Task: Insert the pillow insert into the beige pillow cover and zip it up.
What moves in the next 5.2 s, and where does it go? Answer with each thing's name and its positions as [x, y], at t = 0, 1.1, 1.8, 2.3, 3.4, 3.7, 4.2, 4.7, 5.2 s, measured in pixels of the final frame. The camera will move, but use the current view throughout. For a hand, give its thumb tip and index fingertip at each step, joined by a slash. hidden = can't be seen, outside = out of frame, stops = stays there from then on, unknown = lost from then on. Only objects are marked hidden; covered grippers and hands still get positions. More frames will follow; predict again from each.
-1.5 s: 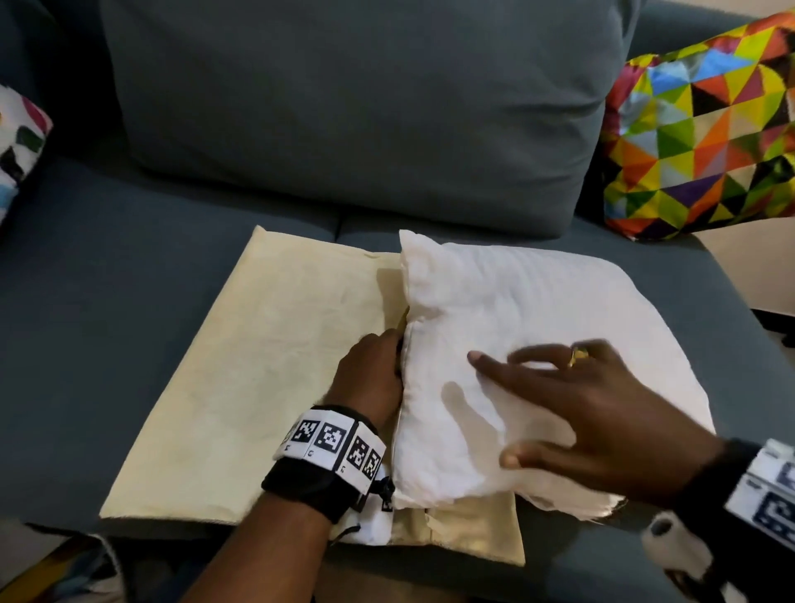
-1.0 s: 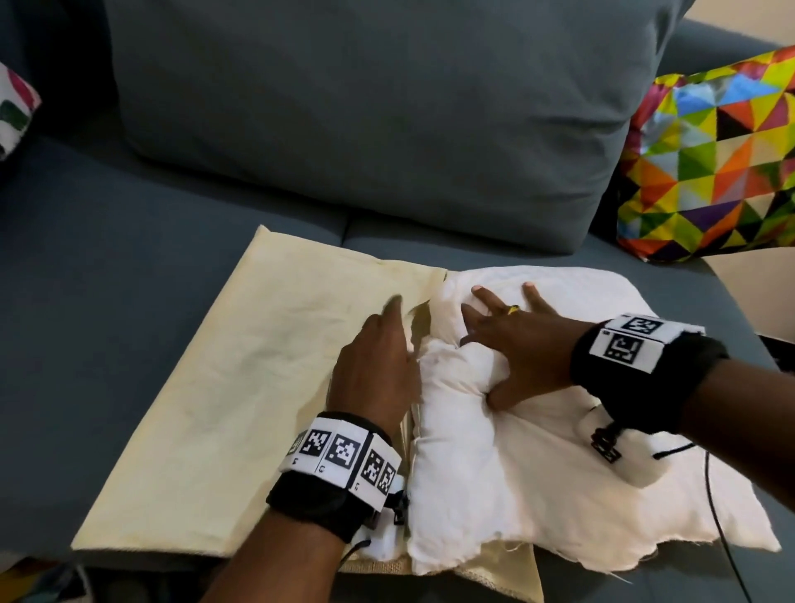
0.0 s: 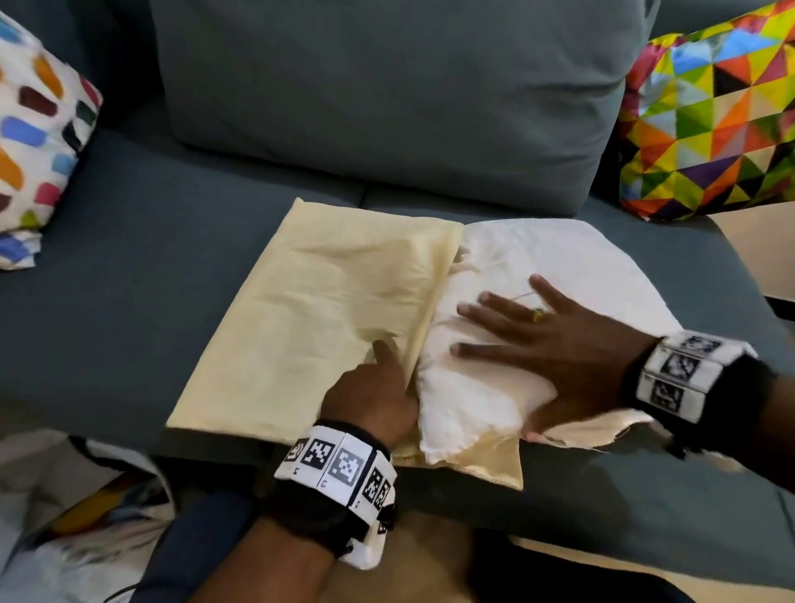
white pillow insert: [540, 323] [541, 346] [556, 361] [565, 318] [508, 371] [508, 375] [522, 428] [562, 388] [542, 366]
beige pillow cover: [329, 323] [330, 290] [348, 297] [366, 323] [350, 292] [365, 268] [412, 289] [411, 308] [410, 274]
left hand: [417, 384]/[388, 347] [469, 251]/[452, 239] [531, 214]/[529, 218] [439, 448]/[416, 463] [495, 262]/[474, 250] [492, 223]/[495, 224] [615, 281]/[596, 281] [428, 490]/[404, 489] [396, 418]/[407, 415]
right hand: [518, 426]/[459, 338] [508, 297]/[503, 246] [489, 296]/[482, 282] [509, 437]/[459, 357] [499, 315]/[517, 285] [516, 299]/[523, 299] [534, 321]/[529, 301] [463, 506]/[436, 397] [428, 384]/[428, 343]

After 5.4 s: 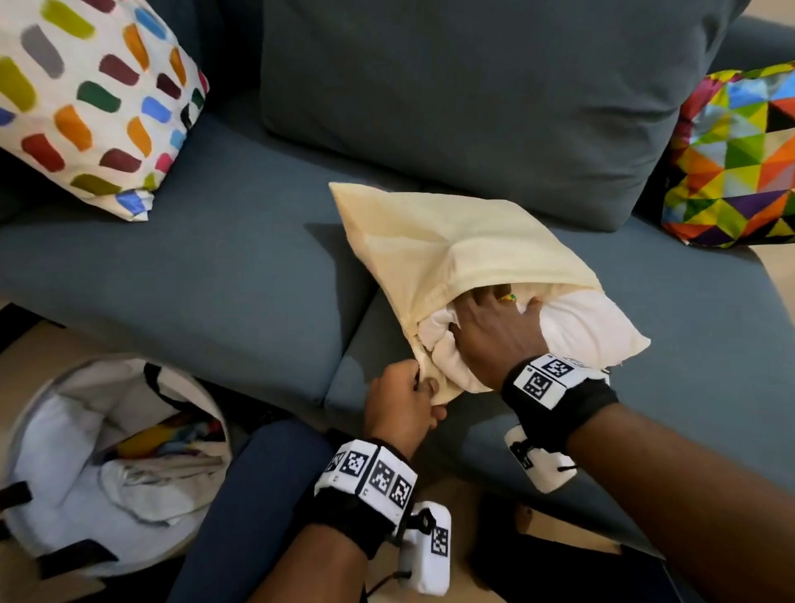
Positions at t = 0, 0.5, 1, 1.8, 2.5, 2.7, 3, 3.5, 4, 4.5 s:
white pillow insert: [559, 329] [561, 300] [524, 296] [565, 254] [557, 269] [559, 275] [457, 305] [494, 310] [513, 317] [595, 373]
beige pillow cover: [453, 255] [442, 263] [460, 256] [456, 243] [457, 265] [455, 272] [476, 264] [473, 272] [505, 284] [605, 325]
left hand: [428, 379]/[435, 387] [421, 401]/[422, 403] [560, 366]/[561, 343] [504, 270]/[527, 245] [576, 323]/[626, 306] [585, 323]/[620, 311] [559, 321]/[565, 297] [557, 365]/[560, 361] [441, 350]/[431, 351] [501, 400]/[488, 389]
right hand: [457, 327]/[460, 296] [446, 338]/[449, 277] [556, 320]/[594, 283] [551, 310]/[554, 320] [578, 337]/[571, 327] [600, 367]/[596, 365] [594, 367]/[596, 376] [583, 363]/[591, 360] [632, 363]/[637, 345] [668, 435]/[672, 373]

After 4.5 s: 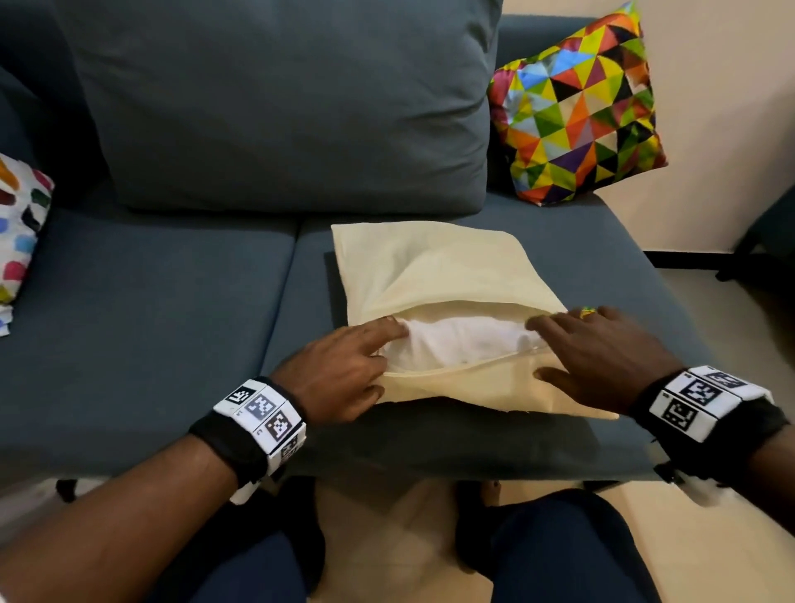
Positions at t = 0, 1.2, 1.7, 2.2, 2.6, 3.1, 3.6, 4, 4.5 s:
white pillow insert: [460, 342] [416, 366] [483, 351] [483, 351] [483, 351] [483, 351] [483, 351] hidden hidden
beige pillow cover: [450, 298] [444, 302] [442, 309] [438, 308] [440, 306] [438, 306] [440, 306] [434, 308] [440, 305]
left hand: [382, 393]/[372, 387] [394, 391]/[376, 387] [334, 386]/[329, 368] [334, 363]/[340, 371] [328, 360]/[334, 371] [336, 363]/[336, 368] [342, 361]/[349, 360] [337, 366]/[339, 367] [484, 377]/[481, 312]
right hand: [525, 374]/[517, 321] [455, 406]/[438, 328] [391, 371]/[378, 364] [358, 386]/[349, 364] [343, 375]/[363, 364] [349, 358]/[345, 354] [355, 346]/[363, 346] [492, 322]/[505, 333] [519, 322]/[532, 335]

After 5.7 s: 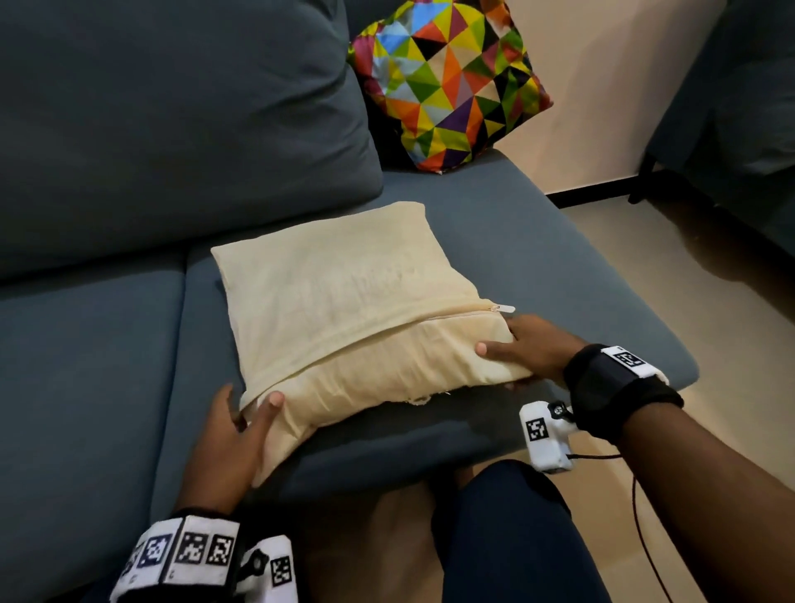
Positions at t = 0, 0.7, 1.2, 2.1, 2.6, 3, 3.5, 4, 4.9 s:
beige pillow cover: [354, 317] [353, 324] [261, 271] [327, 334] [327, 319] [325, 313] [321, 317] [332, 326] [333, 319]
left hand: [292, 394]/[249, 385] [230, 428]/[246, 441] outside [230, 416]/[222, 401] [343, 389]/[317, 298] [334, 397]/[308, 294] [319, 364]/[301, 265] [298, 461]/[293, 332] [230, 419]/[231, 298]
right hand: [473, 345]/[479, 343] [515, 340]/[520, 356] [513, 90]/[477, 97] [445, 361]/[448, 338] [349, 396]/[351, 280] [349, 402]/[344, 285] [337, 346]/[336, 249] [392, 415]/[359, 301] [495, 366]/[467, 275]

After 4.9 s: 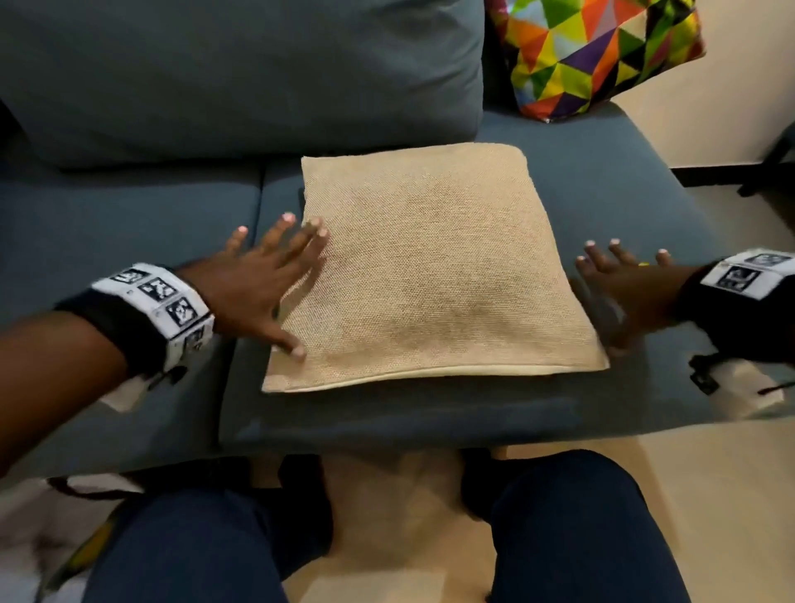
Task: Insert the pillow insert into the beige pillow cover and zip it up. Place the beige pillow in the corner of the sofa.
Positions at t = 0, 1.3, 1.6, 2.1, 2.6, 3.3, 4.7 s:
beige pillow cover: [429, 264] [426, 278] [420, 272] [431, 311] [437, 294] stops
multicolored triangle-pattern pillow: [590, 44] [590, 44] [590, 44] [590, 44] [590, 44] [590, 44] outside
left hand: [314, 346]/[324, 221] [368, 323]/[347, 215] [344, 203]/[315, 159] [380, 199]/[374, 184] [350, 184]/[312, 154] [324, 403]/[358, 274] [522, 77]/[518, 75]
right hand: [592, 347]/[574, 242] [499, 308]/[501, 208] [472, 185]/[468, 151] [439, 209]/[437, 169] [489, 210]/[503, 141] [535, 374]/[532, 251] [611, 6]/outside

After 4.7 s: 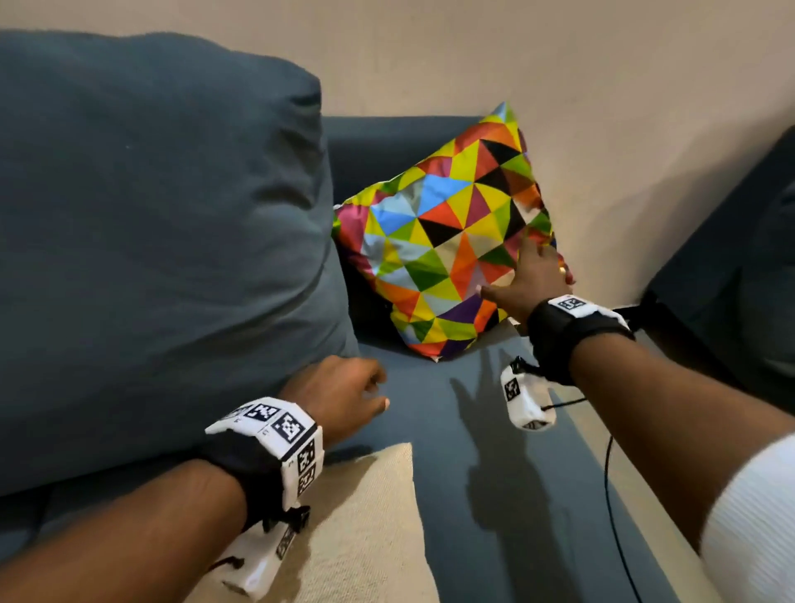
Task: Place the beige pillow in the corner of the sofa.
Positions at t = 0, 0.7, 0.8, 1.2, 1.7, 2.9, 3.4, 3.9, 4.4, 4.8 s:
beige pillow cover: [342, 541] [342, 541] [342, 541] [342, 541] [342, 541] [313, 590] outside [495, 376] [480, 200] [456, 219]
multicolored triangle-pattern pillow: [450, 239] [442, 243] [448, 245] [507, 271] outside outside stops
left hand: [385, 395]/[384, 377] [367, 444]/[362, 417] [366, 455]/[361, 425] [314, 541]/[319, 477] outside outside outside/[222, 587] [330, 335]/[343, 337] [355, 232]/[351, 228] [397, 279]/[371, 284]
right hand: [477, 289]/[519, 241] [496, 252]/[511, 239] [503, 258]/[510, 242] [569, 305]/[582, 282] outside outside [496, 570]/[523, 590] [611, 328]/[618, 316] [562, 186]/[568, 165] [488, 255]/[530, 199]

